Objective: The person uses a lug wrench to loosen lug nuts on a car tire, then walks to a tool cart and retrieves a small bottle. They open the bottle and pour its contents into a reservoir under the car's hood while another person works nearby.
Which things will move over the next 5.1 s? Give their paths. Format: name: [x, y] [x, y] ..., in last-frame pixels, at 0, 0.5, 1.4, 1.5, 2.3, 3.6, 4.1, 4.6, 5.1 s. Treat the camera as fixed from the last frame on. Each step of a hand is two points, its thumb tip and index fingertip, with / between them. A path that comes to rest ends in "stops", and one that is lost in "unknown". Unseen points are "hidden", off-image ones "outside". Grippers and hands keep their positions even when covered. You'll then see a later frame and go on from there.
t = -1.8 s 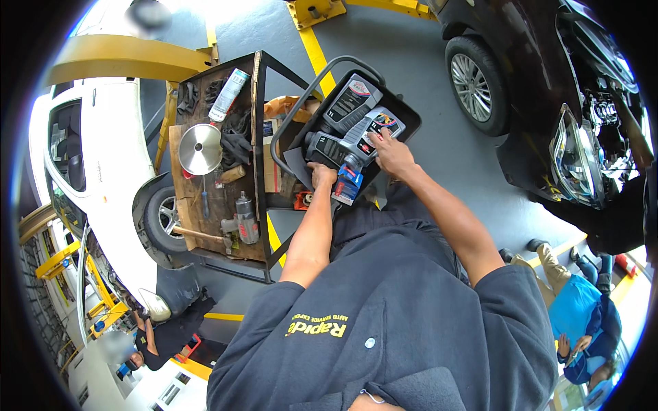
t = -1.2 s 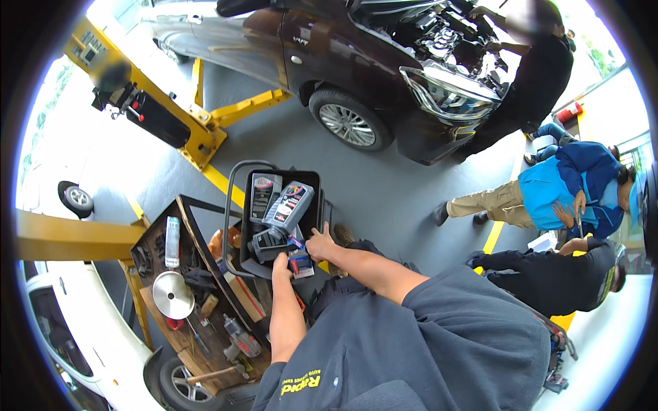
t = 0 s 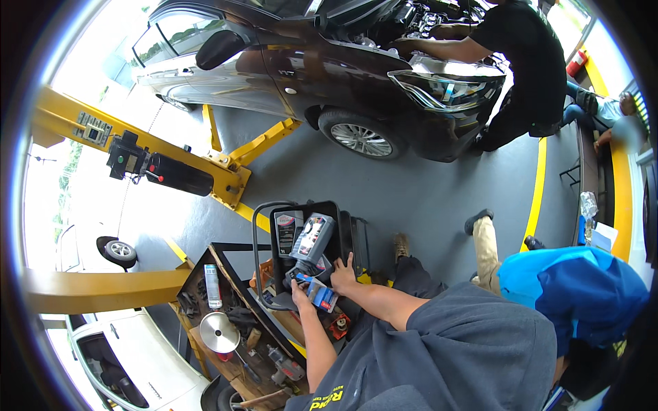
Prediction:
small orange bottle with red label: hidden hidden [368, 228] [369, 221] [482, 137] [471, 59] stops
small white bottle cap: hidden hidden [359, 210] [360, 204] [477, 129] [455, 52] hidden hidden hidden
small blue cardboard box: [319, 294] [286, 291] [329, 266] [330, 261] hidden hidden hidden hidden hidden
blue flip-top reservoir cap: hidden hidden hidden hidden [458, 51] [458, 51] [456, 56] [453, 68] [451, 68]
left hand: [291, 278]/[305, 281] [262, 303]/[269, 289] [311, 261]/[308, 262] [314, 257]/[311, 256] [491, 129]/[487, 116] [459, 51]/[454, 61] [459, 54]/[445, 55] [461, 75]/[443, 67] [460, 72]/[443, 66]
right hand: [333, 290]/[336, 276] [335, 289]/[337, 280] [373, 236]/[367, 225] [375, 234]/[367, 221] [470, 144]/[476, 135] [468, 62]/[467, 54] [469, 66]/[470, 61] stops

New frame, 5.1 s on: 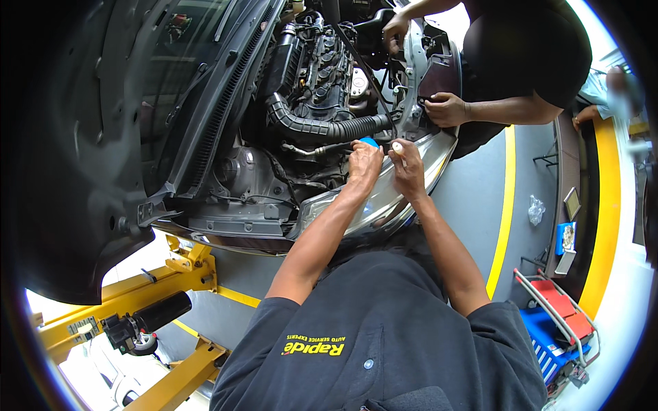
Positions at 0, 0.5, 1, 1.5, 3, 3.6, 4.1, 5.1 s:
small orange bottle with red label: [399, 151] [396, 151] [385, 151] [381, 151] [384, 150] [378, 151] stops
blue flip-top reservoir cap: [368, 144] [357, 142] [353, 146] [351, 144] [349, 143] [357, 156] stops
left hand: [383, 147]/[355, 145] [364, 143]/[354, 154] [358, 148]/[351, 159] [355, 145]/[351, 155] [352, 144]/[347, 145] [351, 148]/[343, 137] [362, 154]/[359, 149] [341, 139]/[335, 140]
right hand: [390, 151]/[395, 141] [388, 153]/[392, 141] [382, 156]/[382, 138] [382, 156]/[385, 142] [384, 154]/[389, 138] [373, 149]/[375, 128] [373, 149]/[375, 129] [376, 146]/[381, 126]

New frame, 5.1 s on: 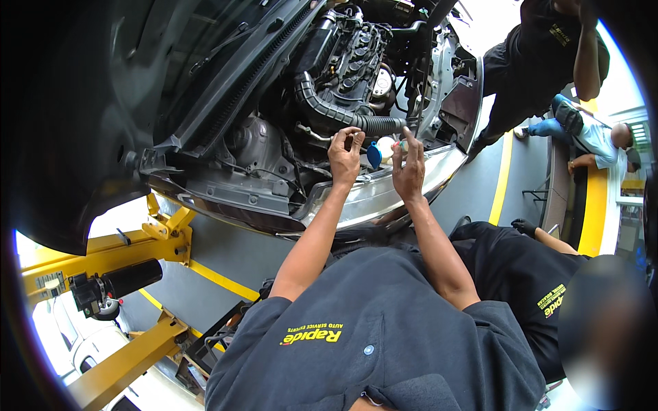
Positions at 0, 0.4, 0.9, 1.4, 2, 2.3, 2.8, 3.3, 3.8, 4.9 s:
small orange bottle with red label: [398, 147] [399, 143] [401, 141] [397, 140] [394, 139] [394, 146] [426, 163] [469, 312] [397, 405] outside
small white bottle cap: [356, 135] [362, 138] [364, 138] [364, 139] [360, 141] [357, 136] [410, 153] [474, 299] [415, 395] hidden
left hand: [365, 131]/[358, 131] [364, 138]/[365, 132] [366, 136]/[363, 133] [365, 140]/[364, 133] [360, 141]/[362, 135] [359, 136]/[357, 132] [414, 154]/[409, 150] [474, 303]/[477, 294] [416, 397]/[421, 394] outside
right hand: [396, 146]/[406, 128] [398, 144]/[406, 127] [397, 142]/[403, 125] [394, 146]/[398, 129] [389, 143]/[396, 126] [398, 142]/[404, 132] [434, 168]/[433, 161] [466, 315]/[471, 309] [393, 410]/[403, 409] outside

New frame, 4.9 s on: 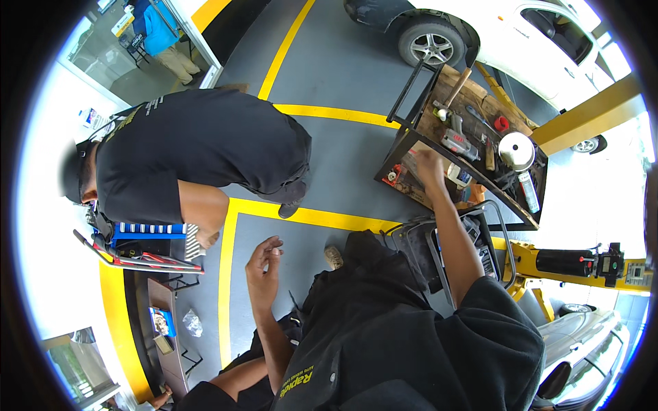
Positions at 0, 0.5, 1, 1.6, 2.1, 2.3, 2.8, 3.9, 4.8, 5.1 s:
clear plastic water bottle: hidden hidden hidden [104, 128] [104, 128] [104, 128] [104, 128] [115, 137] [143, 270] [179, 367]
blue water bottle screw cap: hidden hidden hidden hidden hidden [83, 115] [83, 115] [93, 136] [117, 287] [135, 410]
left hand: [277, 247]/[277, 236] [301, 57]/[310, 41] outside outside outside [145, 23]/[136, 28] [131, 99]/[125, 99] [114, 93]/[102, 122] [117, 269]/[126, 288] [153, 385]/[165, 395]
right hand: [416, 154]/[416, 154] [367, 160]/[360, 154] [351, 86]/[350, 84] outside outside outside/[147, 2] [104, 120]/[102, 113] [128, 124]/[108, 152] [154, 253]/[171, 286] [191, 341]/[194, 375]

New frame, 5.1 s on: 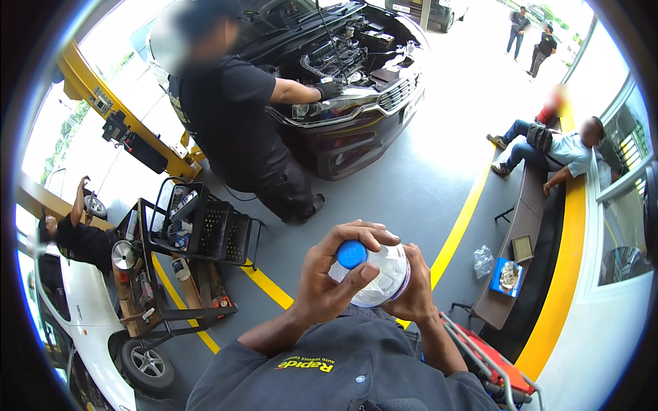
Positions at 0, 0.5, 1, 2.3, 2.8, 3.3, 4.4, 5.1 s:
clear plastic water bottle: [376, 272] [405, 138] [409, 95] [345, 74] stops
blue water bottle screw cap: [352, 254] [390, 68] [374, 28] [334, 56] [346, 74] [345, 72] hidden hidden
left hand: [381, 273]/[382, 246] [405, 108]/[389, 99] [373, 54]/[371, 54] [334, 72]/[336, 73] [345, 86]/[339, 92] [342, 84]/[345, 87] [342, 79]/[348, 82] [340, 79]/[346, 82]
right hand: [368, 292]/[390, 247] [407, 169]/[417, 137] [414, 103]/[415, 83] [353, 75]/[338, 65] stops

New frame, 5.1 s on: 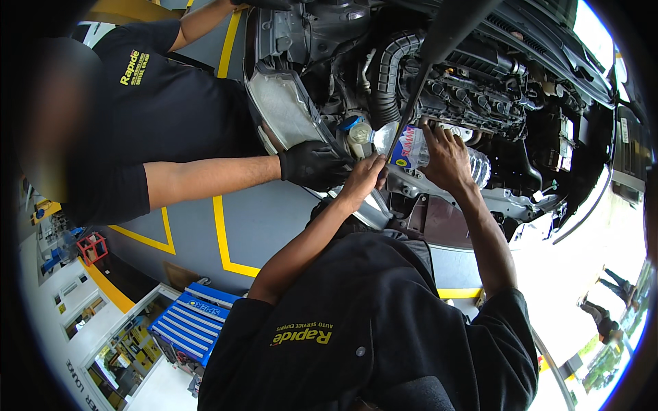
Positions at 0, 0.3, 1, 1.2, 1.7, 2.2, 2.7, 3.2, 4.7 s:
right hand: [424, 164]/[425, 121] [424, 163]/[426, 122] [431, 157]/[428, 126] [429, 159]/[427, 122] [428, 161]/[426, 119] [431, 156]/[429, 127] stops

